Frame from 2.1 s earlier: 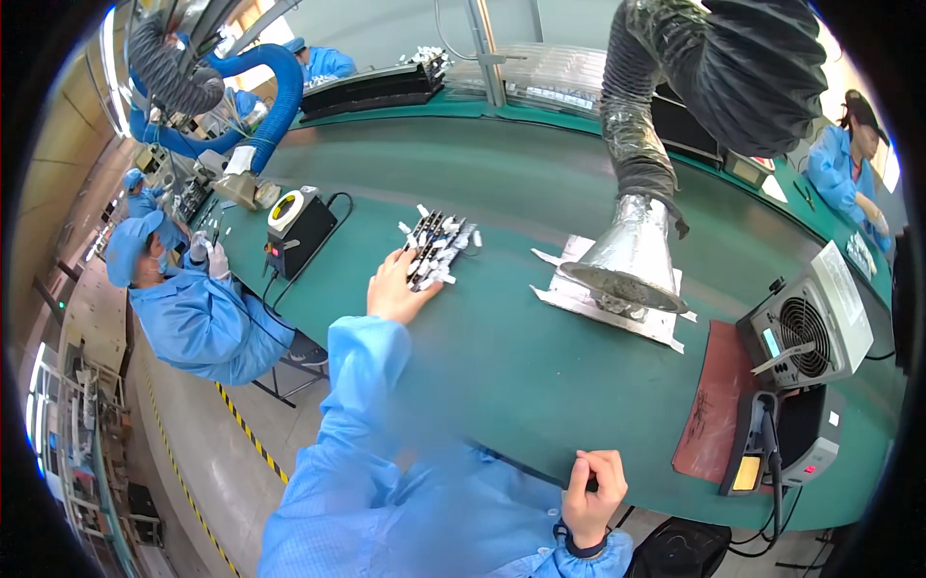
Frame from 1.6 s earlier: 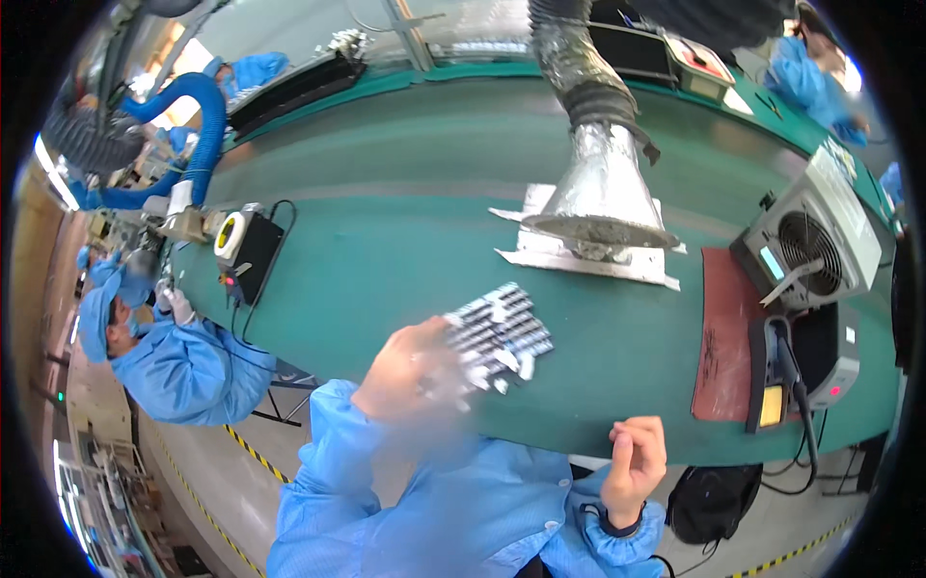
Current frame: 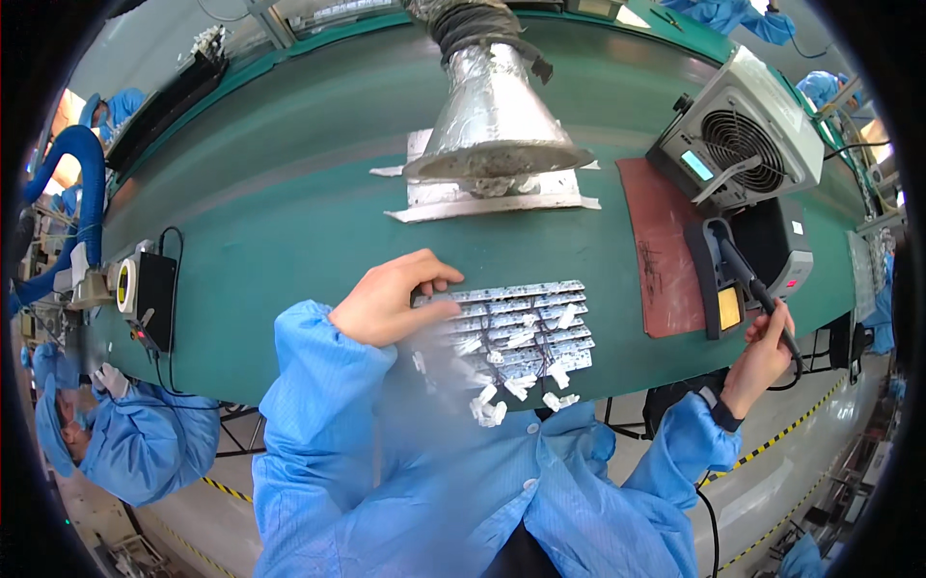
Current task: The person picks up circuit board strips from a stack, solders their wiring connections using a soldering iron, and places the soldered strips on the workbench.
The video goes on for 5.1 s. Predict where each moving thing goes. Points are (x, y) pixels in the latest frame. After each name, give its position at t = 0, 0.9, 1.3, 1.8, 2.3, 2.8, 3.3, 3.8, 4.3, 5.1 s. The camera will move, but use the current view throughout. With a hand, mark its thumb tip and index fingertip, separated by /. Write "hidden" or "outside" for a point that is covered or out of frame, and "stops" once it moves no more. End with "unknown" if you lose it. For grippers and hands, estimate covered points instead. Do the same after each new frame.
black soldering iron: (752, 283) (753, 264) (701, 254) (829, 331) (712, 258) (563, 297) (535, 296) (530, 294) (530, 296) (585, 263)
circuit board strip with white connectors: (502, 292) (500, 294) (500, 294) (500, 294) (493, 272) (490, 255) (496, 254) (496, 253) (495, 254) (490, 248)
left hand: (451, 310)/(455, 281) (394, 403)/(386, 387) (339, 426)/(329, 426) (437, 297)/(431, 275) (458, 292)/(459, 271) (462, 291)/(466, 256) (459, 296)/(468, 258) (462, 294)/(468, 257) (464, 293)/(468, 257) (454, 286)/(455, 253)
right hand: (784, 310)/(777, 299) (798, 279)/(770, 272) (759, 247)/(733, 267) (868, 302)/(851, 325) (795, 255)/(749, 277) (611, 283)/(595, 295) (572, 288)/(566, 300) (559, 283)/(563, 299) (555, 282)/(563, 300) (612, 233)/(604, 261)

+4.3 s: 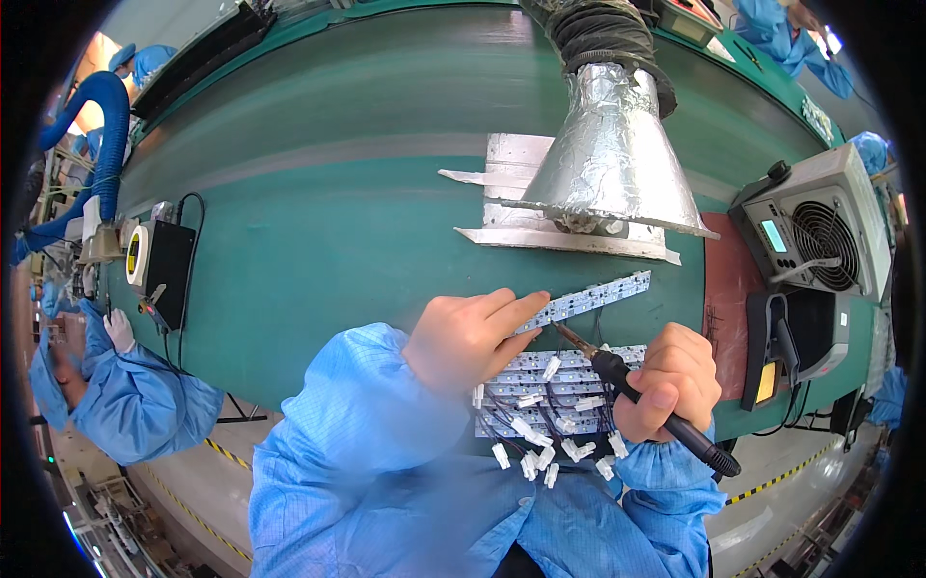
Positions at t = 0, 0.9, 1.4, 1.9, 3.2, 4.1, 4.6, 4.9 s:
black soldering iron: (619, 377) (671, 342) (667, 338) (665, 339) (704, 306) (737, 301) (724, 257) (735, 252)
circuit board strip with white connectors: (574, 303) (567, 296) (567, 295) (566, 295) (561, 285) (528, 285) (345, 269) (358, 253)
left hand: (528, 334)/(542, 299) (519, 326)/(529, 291) (519, 326)/(529, 291) (519, 326)/(529, 291) (507, 323)/(521, 288) (487, 326)/(493, 286) (344, 359)/(328, 329) unknown
right hand: (654, 378)/(647, 383) (710, 324)/(686, 339) (702, 319)/(680, 334) (700, 317)/(679, 333) (738, 275)/(712, 291) (783, 279)/(751, 293) (760, 242)/(750, 240) unknown

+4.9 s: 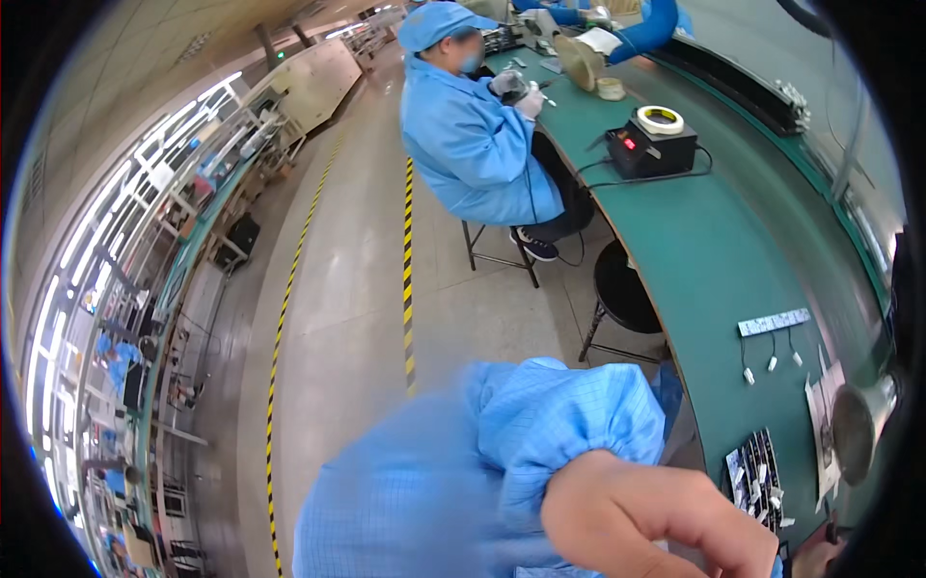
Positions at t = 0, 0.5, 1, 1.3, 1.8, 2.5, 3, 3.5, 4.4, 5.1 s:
black soldering iron: (818, 546) hidden hidden (816, 548) hidden (805, 485) (805, 486) (806, 484) (811, 510) (811, 506)
circuit board strip with white connectors: hidden hidden hidden (770, 480) (794, 457) stops
left hand: outside (793, 538)/outside (804, 526)/(790, 554) (754, 460)/(766, 446) (776, 448)/(789, 437) stops

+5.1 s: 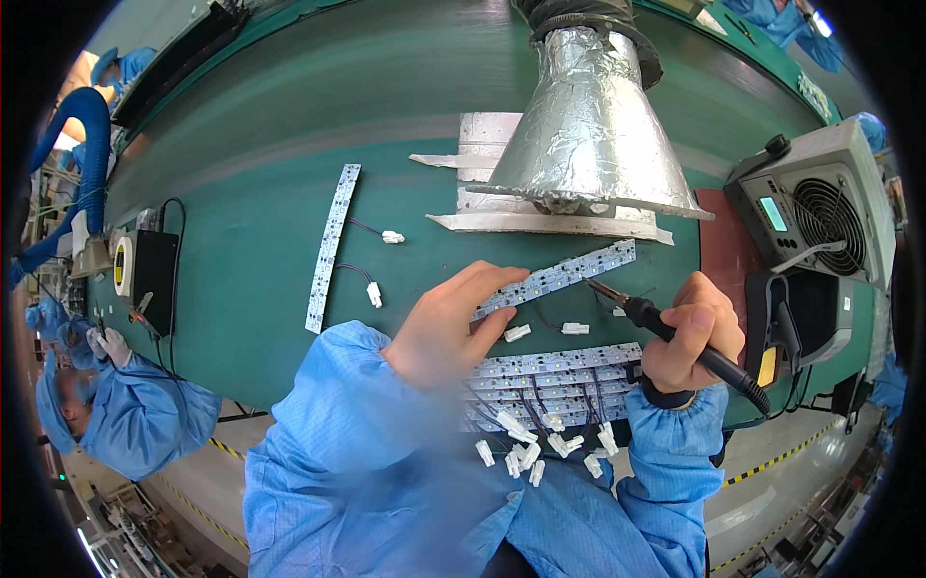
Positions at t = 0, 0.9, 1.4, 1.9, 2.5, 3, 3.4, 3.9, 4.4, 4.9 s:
black soldering iron: (651, 319) (699, 292) (699, 293) (723, 291) (724, 284) (725, 285) (736, 289) (643, 357) (602, 357) (599, 356)
circuit board strip with white connectors: (556, 276) (557, 275) (554, 274) (551, 274) (306, 258) (330, 246) stops
circuit board strip with white connectors: hidden hidden hidden hidden (553, 358) (553, 358) (568, 352) (560, 269) stops
right hand: (700, 303)/(674, 318) (748, 266)/(719, 289) (742, 265)/(714, 288) (775, 269)/(744, 296) (777, 264)/(746, 284) (775, 258)/(742, 278) (788, 267)/(755, 285) (696, 361)/(671, 365) (633, 354)/(627, 361) (628, 350)/(623, 358)

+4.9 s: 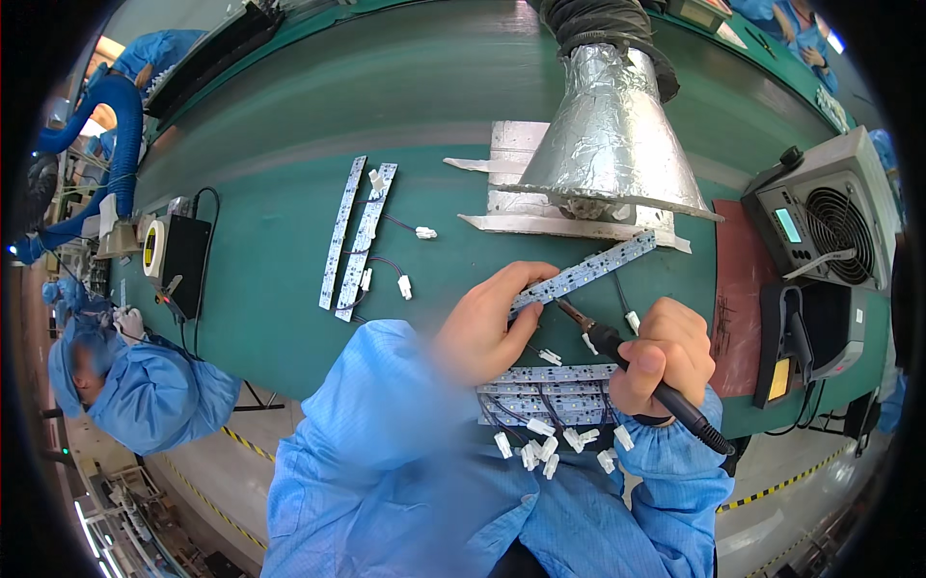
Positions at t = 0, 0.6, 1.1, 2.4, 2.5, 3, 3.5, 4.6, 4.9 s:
black soldering iron: (615, 350) (681, 326) (672, 313) (710, 299) (708, 296) (699, 295) (697, 294) (740, 283) (740, 283)
circuit board strip with white connectors: (583, 272) (584, 273) (583, 272) (568, 277) (568, 276) (573, 274) (572, 274) (480, 333) (487, 378)
left hand: (537, 307)/(551, 269) (540, 315)/(558, 271) (538, 314)/(553, 273) (519, 312)/(532, 274) (519, 311)/(531, 273) (517, 310)/(531, 272) (516, 309)/(530, 272) (417, 383)/(415, 349) (415, 419)/(415, 383)
right hand: (642, 343)/(638, 355) (730, 318)/(702, 328) (718, 292)/(694, 312) (758, 275)/(730, 297) (752, 273)/(725, 294) (736, 266)/(714, 287) (735, 264)/(711, 286) (789, 261)/(758, 279) (787, 259)/(758, 278)

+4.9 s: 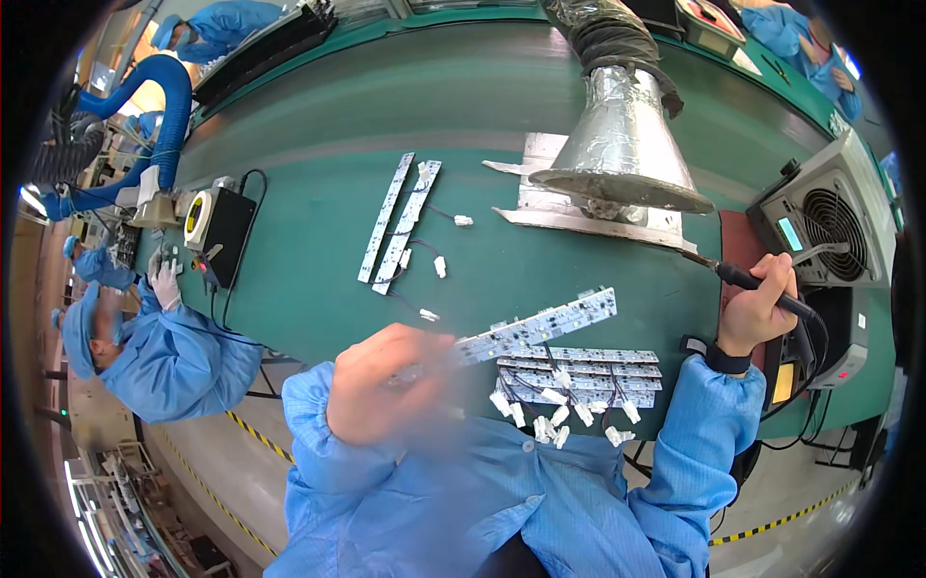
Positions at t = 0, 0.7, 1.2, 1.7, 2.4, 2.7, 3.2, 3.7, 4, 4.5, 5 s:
black soldering iron: (741, 279) (741, 278) (746, 278) (767, 325) (672, 308) (736, 330) (760, 310) (783, 341) (755, 330) (753, 326) (754, 340)
circuit board strip with white connectors: (509, 337) (524, 376) (534, 383) (550, 385) (589, 380) (560, 386) (514, 273) (514, 273) (514, 273) (514, 273) (381, 230)
small circuit board piece with one wire: hidden hidden hidden hidden hidden hidden (686, 363) (742, 183) (745, 99) (734, 106) (734, 106)
left hand: (438, 379)/(444, 339) (447, 406)/(452, 365) (451, 413)/(464, 372) (487, 412)/(505, 372) (568, 418)/(601, 369) (600, 404)/(623, 361) (647, 416)/(692, 367) (692, 275)/(712, 243) (752, 77)/(747, 49) (464, 269)/(471, 233) (390, 251)/(377, 229)
right hand: (784, 255)/(758, 275) (787, 254)/(759, 275) (794, 257)/(765, 273) (763, 425)/(771, 349) (645, 354)/(660, 328) (719, 408)/(734, 356) (727, 374)/(748, 331) (759, 388)/(776, 356) (752, 361)/(751, 336) (766, 362)/(764, 331) (782, 380)/(768, 351)

